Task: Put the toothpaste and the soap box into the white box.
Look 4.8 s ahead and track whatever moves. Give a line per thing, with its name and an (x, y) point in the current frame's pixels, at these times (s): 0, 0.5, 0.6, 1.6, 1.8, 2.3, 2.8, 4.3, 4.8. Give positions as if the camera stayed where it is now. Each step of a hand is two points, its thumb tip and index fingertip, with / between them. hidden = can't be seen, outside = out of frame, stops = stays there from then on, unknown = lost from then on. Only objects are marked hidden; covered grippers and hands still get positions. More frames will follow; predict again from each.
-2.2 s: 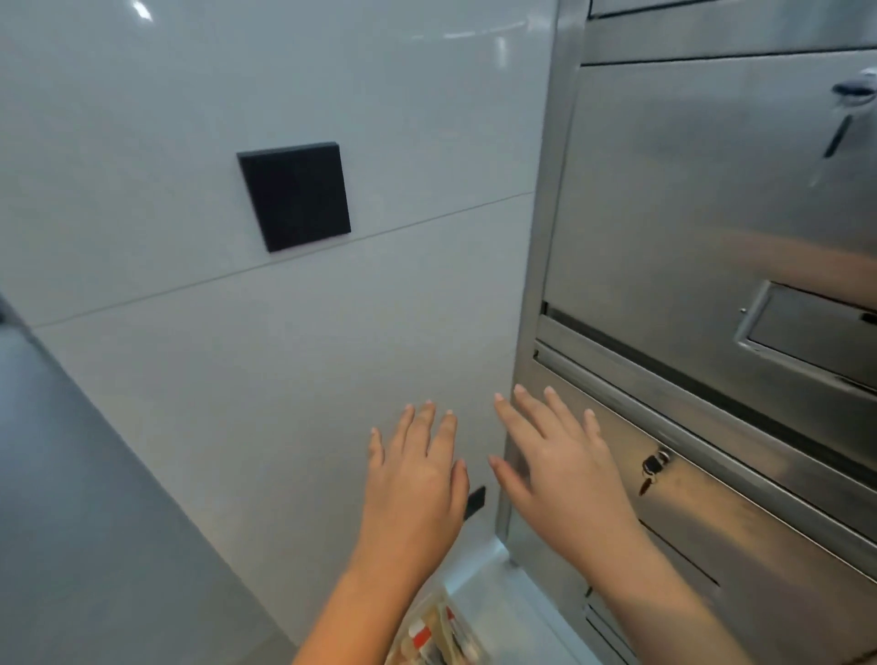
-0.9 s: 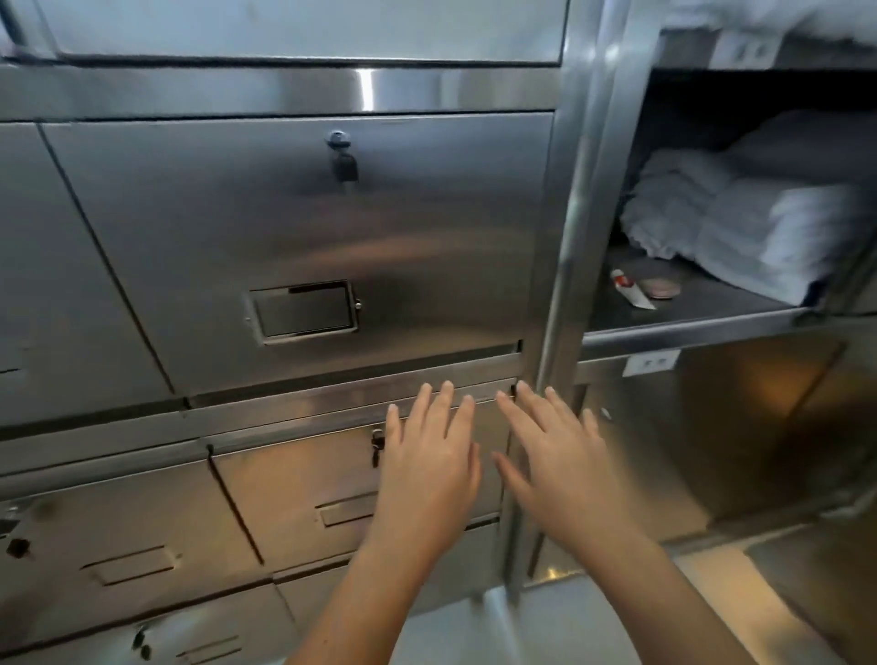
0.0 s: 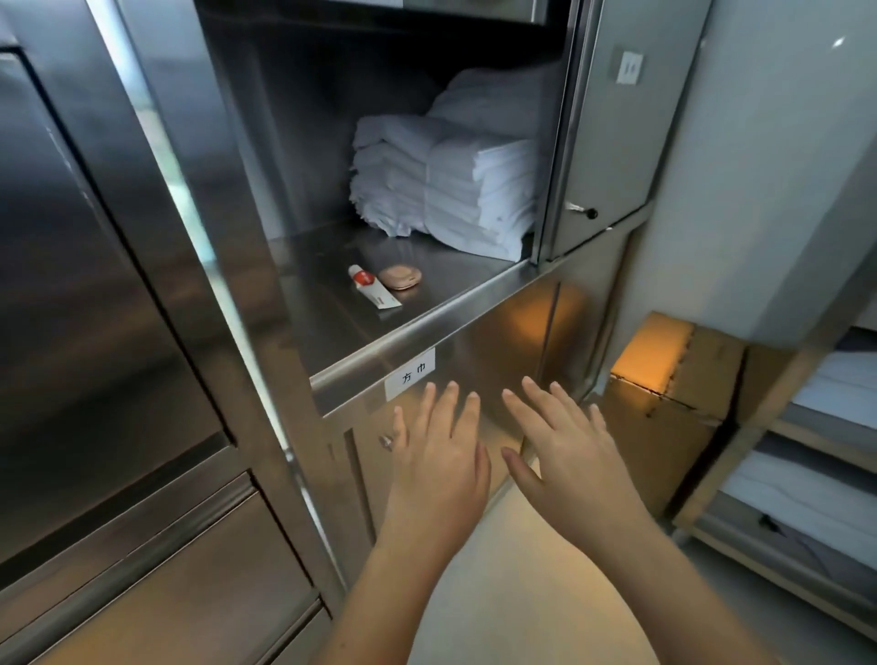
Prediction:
white and red toothpaste tube: (374, 288) (374, 288) (374, 288) (372, 275) (374, 277) (393, 290) (393, 296) (389, 295) (382, 313)
pink soap box: (400, 277) (400, 277) (400, 277) (400, 272) (401, 272) (417, 284) (418, 293) (436, 301) (426, 306)
left hand: (479, 429)/(475, 376) (442, 342)/(443, 309) (437, 336)/(437, 305) (397, 292)/(377, 274) (398, 294)/(378, 275) (406, 316)/(396, 288) (396, 308)/(380, 283) (393, 278)/(391, 269) (389, 293)/(383, 282)
right hand: (500, 437)/(502, 373) (459, 346)/(464, 302) (455, 337)/(456, 297) (407, 290)/(394, 269) (405, 290)/(392, 270) (428, 308)/(421, 289) (415, 305)/(401, 282) (442, 313)/(418, 295) (430, 311)/(407, 294)

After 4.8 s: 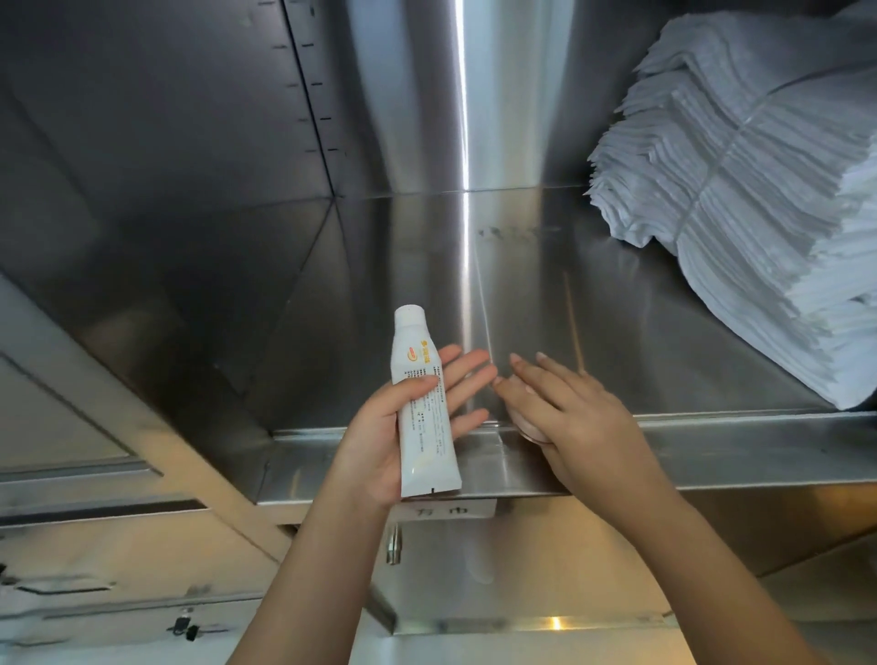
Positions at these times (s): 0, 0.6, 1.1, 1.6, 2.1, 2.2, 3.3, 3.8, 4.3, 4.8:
white and red toothpaste tube: (422, 403) (155, 625) outside hidden hidden hidden hidden hidden outside outside
pink soap box: (532, 415) (361, 529) outside outside outside outside hidden outside outside outside
left hand: (446, 380)/(471, 346) (170, 594)/(245, 485) outside unknown
right hand: (542, 422)/(508, 379) (357, 538)/(324, 486) outside outside outside outside unknown

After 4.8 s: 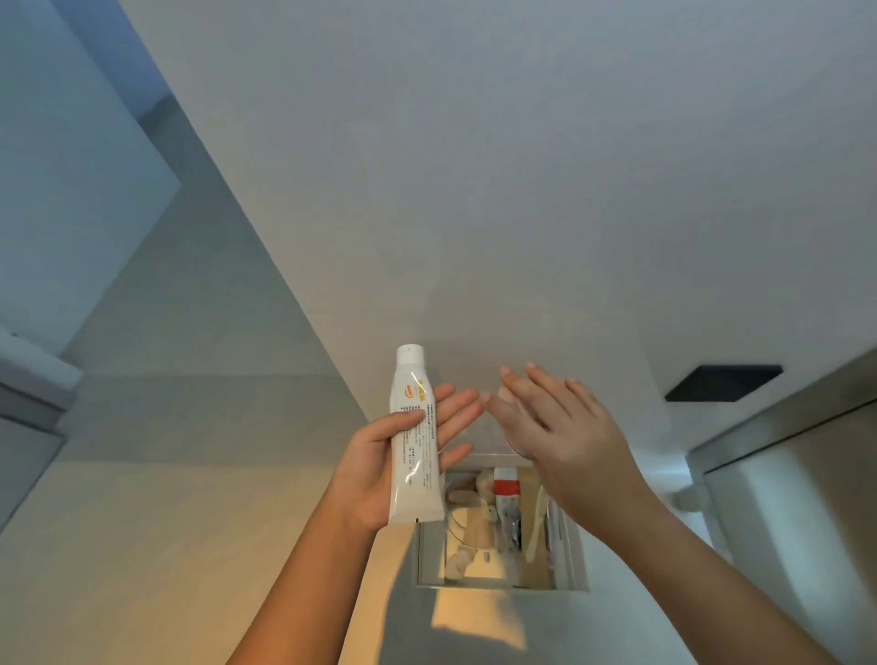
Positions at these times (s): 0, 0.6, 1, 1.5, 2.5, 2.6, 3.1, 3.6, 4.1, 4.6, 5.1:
white and red toothpaste tube: (414, 436) (433, 488) (435, 500) (430, 502) (419, 515) (420, 514) (445, 501) (462, 513) (467, 508) (438, 508) (434, 511)
pink soap box: (521, 425) (497, 467) (509, 490) hidden hidden hidden hidden (503, 492) stops
left hand: (445, 419)/(469, 387) (443, 478)/(461, 459) (444, 490)/(461, 470) (439, 492)/(456, 473) (429, 505)/(445, 484) (430, 504)/(446, 483) (444, 480)/(468, 472) (461, 489)/(486, 489) (398, 481)/(428, 472) (373, 496)/(402, 483) (386, 499)/(413, 487)
right hand: (527, 427)/(498, 395) (510, 468)/(485, 450) (512, 486)/(498, 474) (494, 498)/(478, 481) (483, 506)/(492, 486) (485, 507)/(492, 484) (476, 526)/(475, 485) (468, 532)/(446, 511) (480, 521)/(454, 505) (465, 541)/(429, 513) (439, 553)/(425, 509)

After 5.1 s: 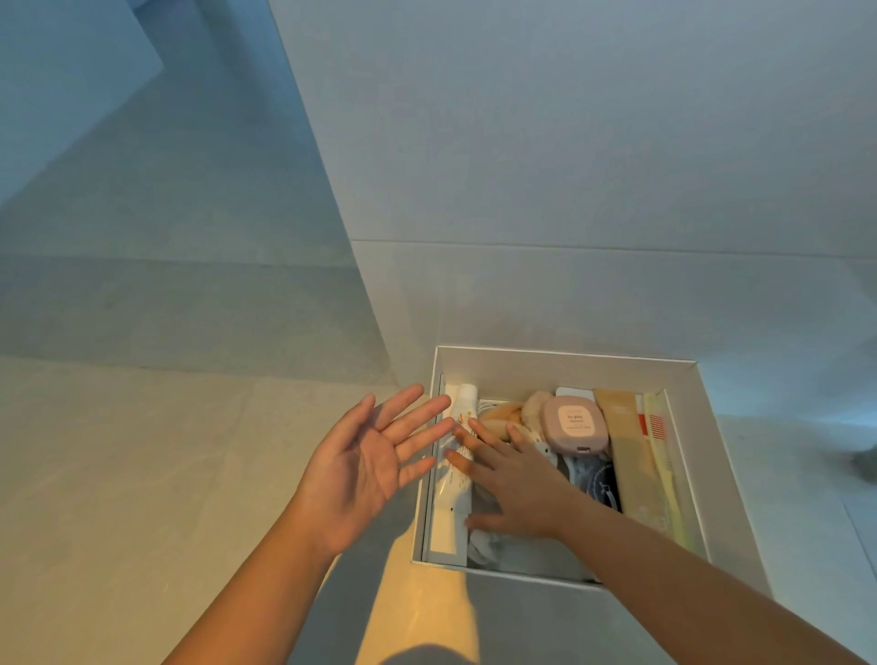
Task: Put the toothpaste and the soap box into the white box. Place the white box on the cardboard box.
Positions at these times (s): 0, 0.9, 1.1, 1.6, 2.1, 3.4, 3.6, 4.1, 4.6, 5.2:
white and red toothpaste tube: (456, 446) (455, 449) (455, 449) (455, 449) (455, 449) (458, 446) (458, 446) (458, 436) (477, 321) hidden
pink soap box: (574, 424) (574, 424) (574, 424) (574, 424) (574, 424) (572, 425) (572, 426) (582, 413) (760, 250) hidden
open white box: (575, 469) (575, 469) (575, 469) (575, 469) (575, 469) (569, 470) (569, 469) (580, 459) outside hidden
left hand: (373, 394)/(425, 384) (397, 393)/(444, 383) (421, 386)/(465, 377) (504, 450)/(512, 417) (399, 469)/(455, 450) (386, 454)/(397, 459) (379, 456)/(396, 462) (364, 445)/(384, 451) (250, 336)/(299, 328) unknown
right hand: (461, 513)/(442, 441) (462, 484)/(450, 415) (496, 475)/(485, 407) (635, 490)/(618, 421) (742, 488)/(692, 466) (753, 505)/(743, 506) (750, 499)/(744, 507) (773, 487)/(772, 495) outside unknown

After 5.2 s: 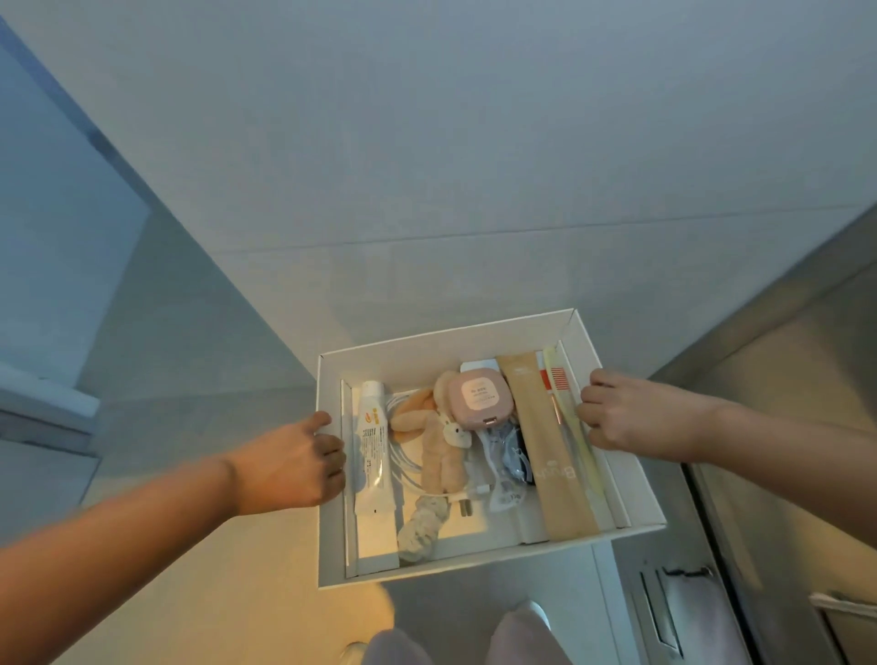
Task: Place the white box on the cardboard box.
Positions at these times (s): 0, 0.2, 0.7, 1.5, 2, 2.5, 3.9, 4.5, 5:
white and red toothpaste tube: (371, 446) (355, 418) (284, 358) (248, 371) (205, 493) outside hidden hidden hidden
pink soap box: (480, 396) (490, 362) (504, 271) (511, 233) (448, 288) outside hidden hidden hidden
open white box: (470, 444) (479, 416) (485, 352) (521, 336) (468, 404) outside hidden hidden hidden
left hand: (289, 477)/(298, 477) (277, 438)/(269, 450) (164, 376)/(156, 394) (85, 384)/(74, 410) (29, 545)/(21, 577) outside unknown
right hand: (637, 424)/(634, 438) (696, 410)/(687, 419) (781, 316)/(786, 349) (860, 237)/outside (777, 246)/(807, 278) (273, 306)/(277, 339) outside unknown

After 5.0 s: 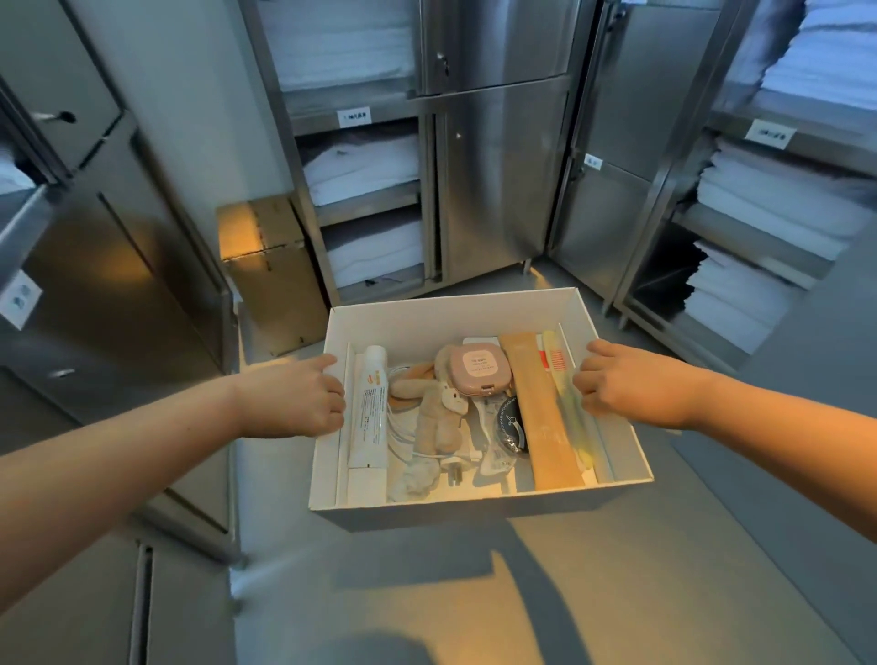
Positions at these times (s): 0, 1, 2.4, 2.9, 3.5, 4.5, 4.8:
white and red toothpaste tube: (370, 407) (346, 274) (222, 216) (218, 205) (202, 197) (198, 214) (205, 222)
pink soap box: (480, 367) (416, 239) (278, 188) (266, 181) (247, 177) (238, 199) (243, 208)
open white box: (467, 406) (412, 263) (277, 206) (266, 197) (245, 191) (234, 209) (240, 218)
left hand: (286, 411)/(305, 421) (301, 280)/(319, 283) (186, 227)/(197, 228) (185, 216)/(203, 218) (173, 210)/(189, 212) (172, 223)/(188, 226) (182, 229)/(196, 232)
right hand: (596, 393)/(591, 403) (519, 247)/(511, 250) (350, 191)/(343, 191) (329, 183)/(317, 185) (301, 176)/(290, 179) (275, 194)/(275, 199) (284, 206)/(279, 209)

